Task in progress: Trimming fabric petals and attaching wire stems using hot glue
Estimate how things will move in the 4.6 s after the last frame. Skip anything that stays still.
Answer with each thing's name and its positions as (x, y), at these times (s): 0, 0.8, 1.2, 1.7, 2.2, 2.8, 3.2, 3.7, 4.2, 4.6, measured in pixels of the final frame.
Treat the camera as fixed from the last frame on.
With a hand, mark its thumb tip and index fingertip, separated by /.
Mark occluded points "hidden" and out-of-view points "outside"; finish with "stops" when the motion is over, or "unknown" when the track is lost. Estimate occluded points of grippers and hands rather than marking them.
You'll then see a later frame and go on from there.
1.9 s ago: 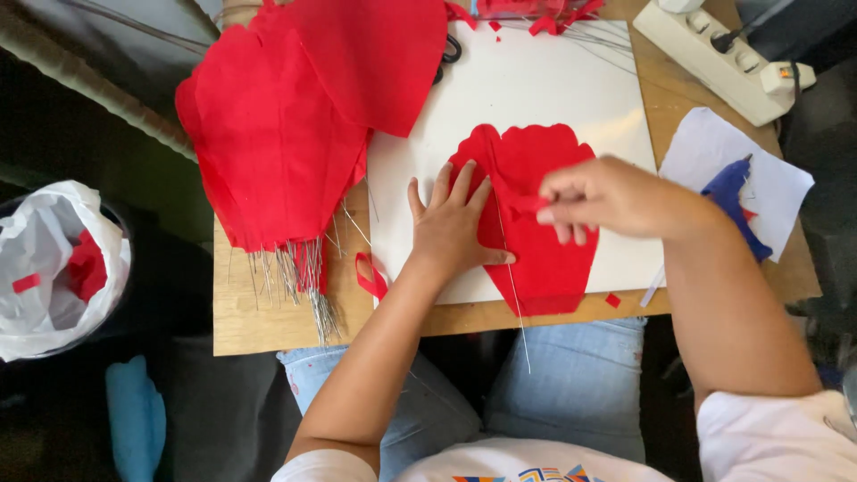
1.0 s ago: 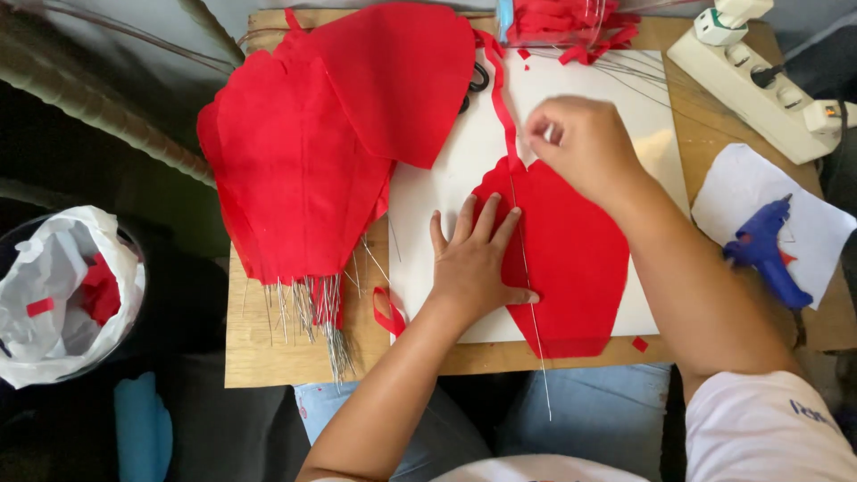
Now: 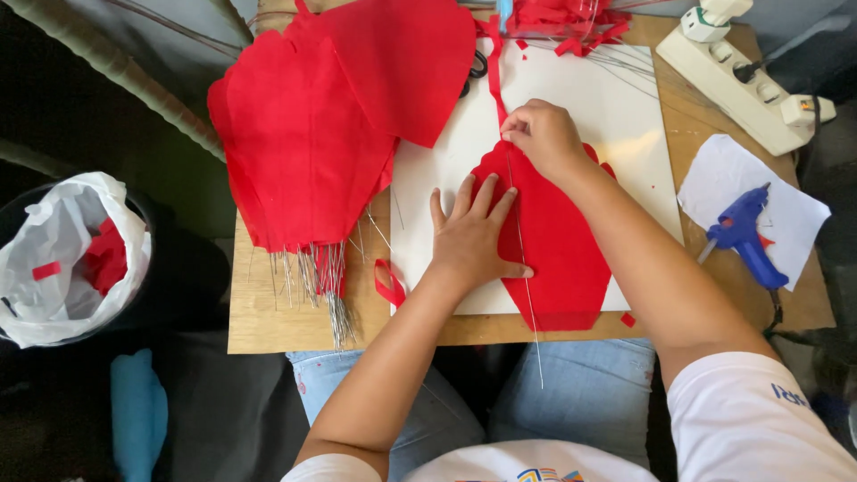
blue hot glue gun: (741, 225) (742, 223) (742, 223) (772, 215) (810, 233) (563, 178) (559, 175) (559, 177) (559, 182) (559, 185)
right hand: (510, 135)/(507, 129) (667, 158)/(671, 137) (732, 254)/(779, 232) (754, 240)/(782, 235) (785, 261)/(758, 244) (550, 197)/(551, 219) (546, 195)/(550, 227) (545, 195)/(549, 220) (547, 202)/(549, 223) (547, 204)/(549, 224)

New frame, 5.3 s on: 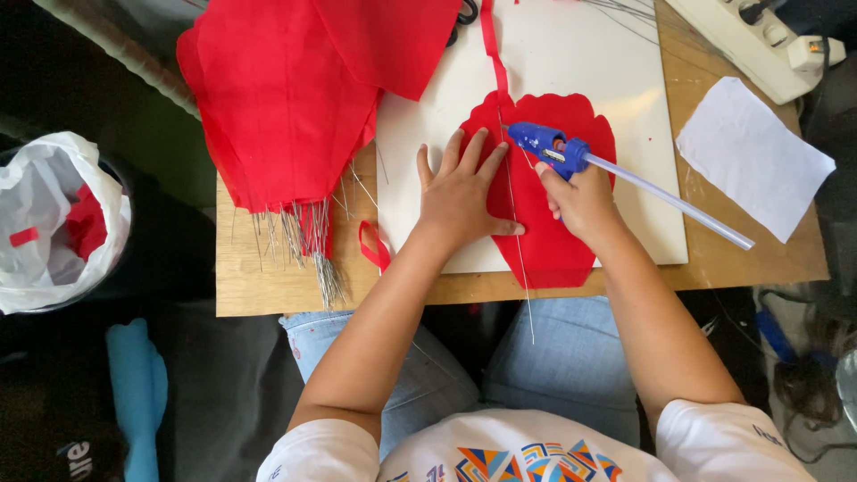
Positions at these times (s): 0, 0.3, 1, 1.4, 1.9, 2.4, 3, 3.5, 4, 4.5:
blue hot glue gun: (553, 147) (555, 151) (559, 154) (560, 155) (553, 146) (555, 143) (540, 143) (674, 81) (717, 160) (712, 164)
right hand: (540, 169)/(548, 185) (543, 173)/(550, 188) (547, 177)/(554, 196) (549, 179)/(552, 203) (543, 169)/(548, 194) (546, 169)/(551, 196) (542, 170)/(554, 158) (648, 99)/(669, 92) (736, 170)/(742, 170) (485, 76)/(502, 93)

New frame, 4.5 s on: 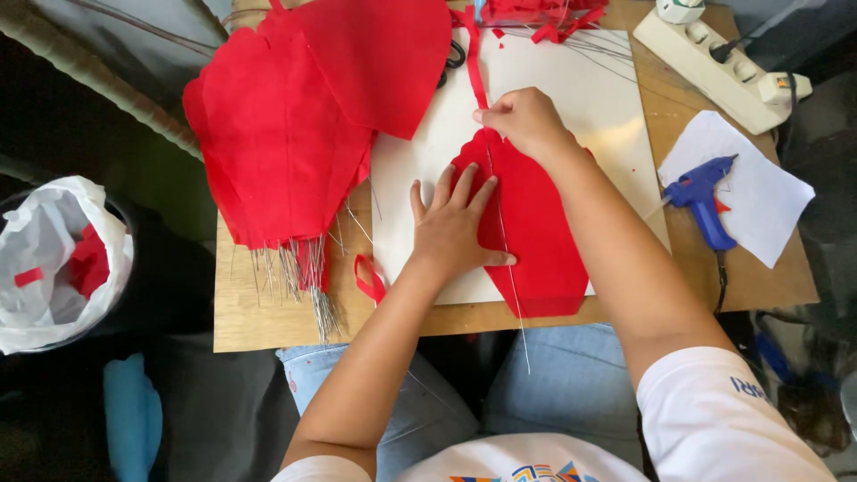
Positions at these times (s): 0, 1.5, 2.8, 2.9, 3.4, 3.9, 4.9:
narrow red fabric strip: (475, 78) (499, 168) (499, 192) stops
left hand: (514, 264)/(493, 178) (508, 261)/(485, 185) (506, 263)/(486, 182) (509, 262)/(486, 181) (509, 263)/(484, 185) (507, 265)/(483, 183) (513, 270)/(514, 147)
right hand: (474, 115)/(491, 130) (488, 188)/(498, 181) (497, 229)/(509, 221) (514, 225)/(531, 231) (509, 178)/(485, 142) (511, 192)/(488, 156) (514, 211)/(496, 183)

